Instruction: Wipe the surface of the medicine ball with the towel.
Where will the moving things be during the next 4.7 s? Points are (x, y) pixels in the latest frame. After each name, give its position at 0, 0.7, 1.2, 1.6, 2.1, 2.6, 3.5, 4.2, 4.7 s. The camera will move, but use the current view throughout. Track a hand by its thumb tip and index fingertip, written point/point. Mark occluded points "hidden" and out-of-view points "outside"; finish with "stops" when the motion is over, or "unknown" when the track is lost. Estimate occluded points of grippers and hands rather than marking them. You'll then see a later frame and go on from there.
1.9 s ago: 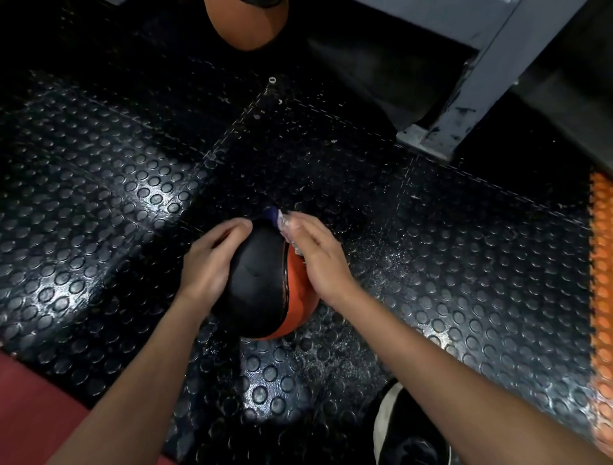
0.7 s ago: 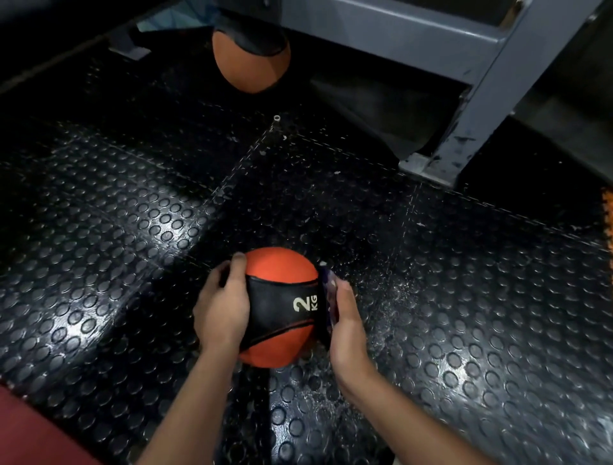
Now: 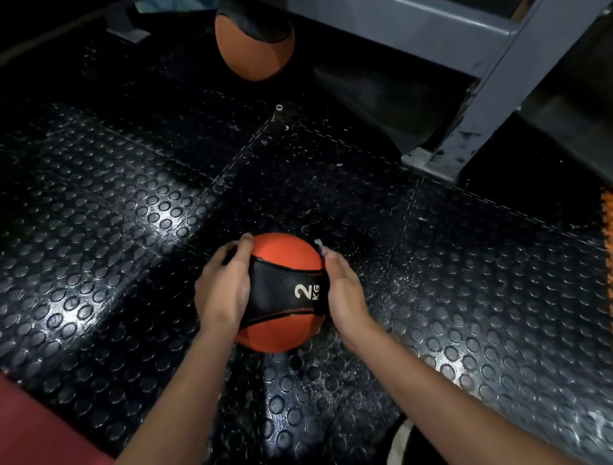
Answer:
orange and black medicine ball: (278, 292) (290, 304) (281, 292) (281, 288) (281, 292) (281, 297) stops
small navy patterned towel: (323, 255) (336, 252) (329, 247) (316, 235) (308, 233) (287, 234) (332, 260) (308, 232) (323, 250)
left hand: (242, 229)/(245, 238) (267, 231)/(256, 272) (243, 229)/(252, 249) (238, 227)/(244, 247) (249, 238)/(247, 245) (253, 245)/(256, 245) (241, 233)/(248, 250) (230, 240)/(237, 244) (229, 243)/(233, 244)
right hand: (332, 246)/(317, 241) (338, 250)/(330, 249) (340, 248)/(319, 234) (326, 235)/(308, 234) (318, 236)/(301, 235) (298, 229)/(283, 239) (339, 266)/(336, 248) (314, 226)/(297, 230) (321, 243)/(309, 249)

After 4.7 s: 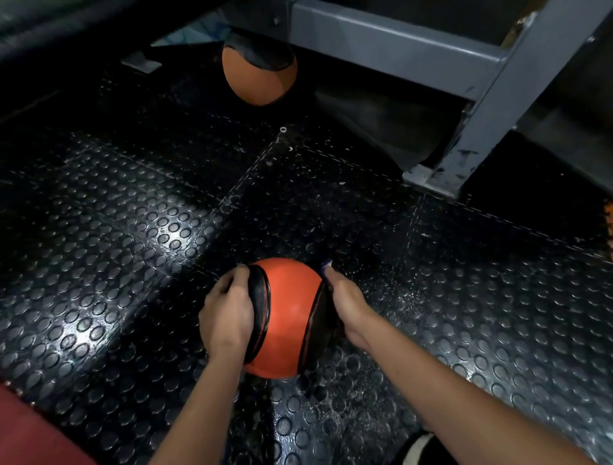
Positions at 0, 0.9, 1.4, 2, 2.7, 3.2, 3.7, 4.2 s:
orange and black medicine ball: (284, 317) (283, 314) (281, 305) (277, 300) (276, 298) (277, 297) (286, 293) (286, 295)
small navy patterned towel: (328, 268) (333, 274) (306, 251) (298, 244) (308, 246) (291, 243) (330, 243) (333, 249)
left hand: (236, 264)/(240, 265) (244, 257)/(247, 259) (247, 245)/(254, 259) (240, 247)/(240, 260) (232, 249)/(242, 267) (231, 251)/(245, 271) (247, 241)/(251, 258) (242, 243)/(250, 259)
right hand: (326, 263)/(314, 267) (334, 274)/(319, 282) (320, 256)/(306, 248) (312, 249)/(295, 246) (317, 248)/(306, 243) (302, 247)/(290, 237) (334, 245)/(324, 242) (338, 254)/(330, 245)

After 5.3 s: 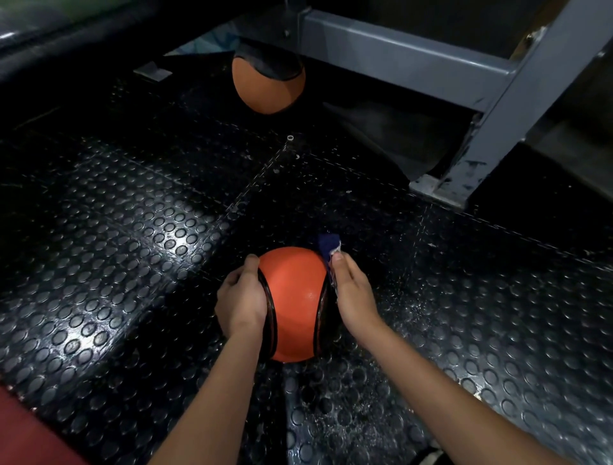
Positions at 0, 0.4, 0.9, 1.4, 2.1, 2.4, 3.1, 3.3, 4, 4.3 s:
small navy patterned towel: (330, 249) (331, 250) (347, 272) (335, 247) (349, 279) (338, 242) (351, 305) (361, 300) (326, 248) (345, 271)
right hand: (337, 252)/(326, 247) (338, 252)/(326, 246) (346, 274)/(331, 275) (345, 248)/(326, 246) (348, 279)/(334, 277) (346, 242)/(326, 244) (351, 300)/(332, 300) (360, 293)/(336, 297) (333, 249)/(317, 249) (346, 272)/(330, 276)

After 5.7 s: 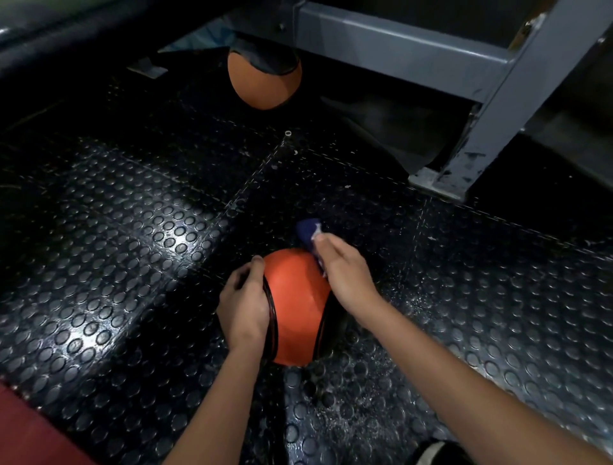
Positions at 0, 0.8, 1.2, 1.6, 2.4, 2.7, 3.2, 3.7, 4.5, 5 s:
small navy patterned towel: (310, 234) (342, 255) (346, 261) (353, 264) (352, 292) (342, 261) (327, 273) (349, 275) (374, 264) (346, 280)
right hand: (321, 233)/(303, 243) (350, 255)/(330, 255) (352, 265)/(341, 256) (353, 270)/(345, 262) (350, 290)/(332, 293) (350, 266)/(334, 267) (329, 265)/(332, 255) (347, 269)/(334, 281) (377, 263)/(364, 254) (347, 266)/(328, 262)

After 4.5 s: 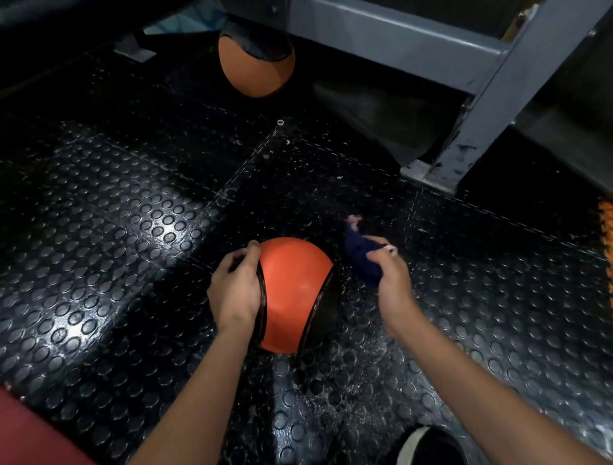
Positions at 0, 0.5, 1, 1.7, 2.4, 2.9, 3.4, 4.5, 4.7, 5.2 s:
small navy patterned towel: (364, 253) (337, 270) (316, 244) (339, 260) (334, 259) (306, 242) (352, 318) (340, 257) (300, 235) (342, 281)
left hand: (249, 237)/(253, 247) (253, 238)/(258, 248) (254, 242)/(256, 248) (253, 241)/(258, 249) (255, 240)/(259, 249) (254, 240)/(259, 248) (257, 244)/(262, 248) (259, 246)/(263, 248) stops
right hand: (367, 252)/(355, 243) (337, 255)/(319, 251) (321, 244)/(309, 239) (343, 250)/(331, 243) (332, 247)/(319, 247) (316, 237)/(301, 234) (340, 275)/(327, 284) (347, 242)/(332, 238) (310, 236)/(293, 236) (340, 261)/(328, 260)

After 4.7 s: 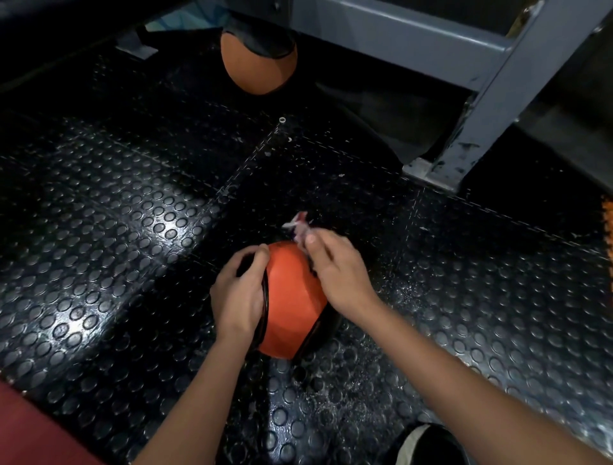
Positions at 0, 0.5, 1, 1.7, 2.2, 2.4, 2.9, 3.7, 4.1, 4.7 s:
orange and black medicine ball: (288, 300) (291, 302) (297, 305) (291, 300) (299, 303) (293, 302) (292, 300) (299, 301) (298, 299) (304, 298)
small navy patterned towel: (302, 232) (343, 278) (347, 322) (312, 287) (352, 280) (322, 277) (341, 285) (339, 278) (323, 269) (357, 270)
left hand: (261, 244)/(265, 245) (261, 246)/(268, 246) (265, 242)/(267, 285) (254, 242)/(258, 253) (272, 240)/(274, 244) (268, 240)/(270, 246) (243, 249)/(259, 275) (256, 246)/(265, 261) (256, 247)/(274, 265) (261, 241)/(263, 258)
right hand: (312, 233)/(295, 233) (341, 258)/(329, 257) (347, 272)/(323, 283) (334, 265)/(316, 248) (349, 277)/(334, 285) (320, 249)/(314, 247) (348, 266)/(328, 280) (344, 255)/(342, 259) (334, 257)/(327, 241) (353, 264)/(338, 262)

